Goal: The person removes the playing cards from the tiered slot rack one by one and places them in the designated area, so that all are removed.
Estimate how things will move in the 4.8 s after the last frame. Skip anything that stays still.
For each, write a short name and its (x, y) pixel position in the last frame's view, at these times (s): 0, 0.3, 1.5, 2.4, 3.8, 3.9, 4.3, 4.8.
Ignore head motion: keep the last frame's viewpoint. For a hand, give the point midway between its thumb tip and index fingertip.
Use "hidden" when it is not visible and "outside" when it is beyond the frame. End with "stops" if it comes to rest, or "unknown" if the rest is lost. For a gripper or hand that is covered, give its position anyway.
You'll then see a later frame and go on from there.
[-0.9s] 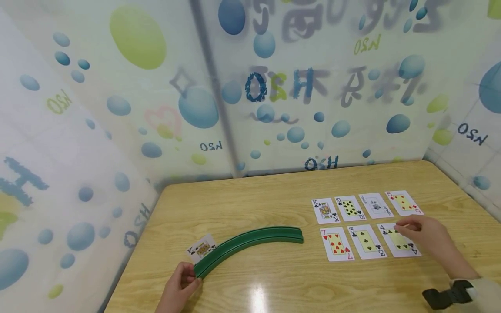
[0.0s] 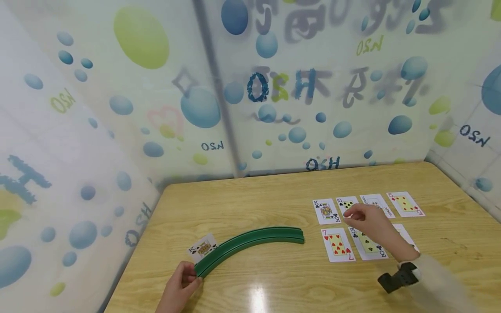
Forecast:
king of clubs playing card: (204, 249) (204, 249) (204, 249) (204, 249) (204, 247) (205, 245) (208, 242) (215, 235)
right hand: (339, 220) (315, 223) (239, 236) (214, 248) (214, 245) (214, 244) (217, 241) (225, 235)

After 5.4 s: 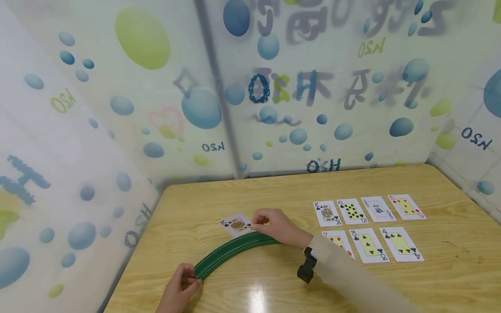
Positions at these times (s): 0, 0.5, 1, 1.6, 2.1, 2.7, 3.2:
king of clubs playing card: (238, 225) (270, 215) (314, 201) (364, 202) (401, 212) (429, 224) (433, 236)
right hand: (248, 227) (280, 220) (323, 211) (375, 213) (415, 220) (449, 230) (453, 242)

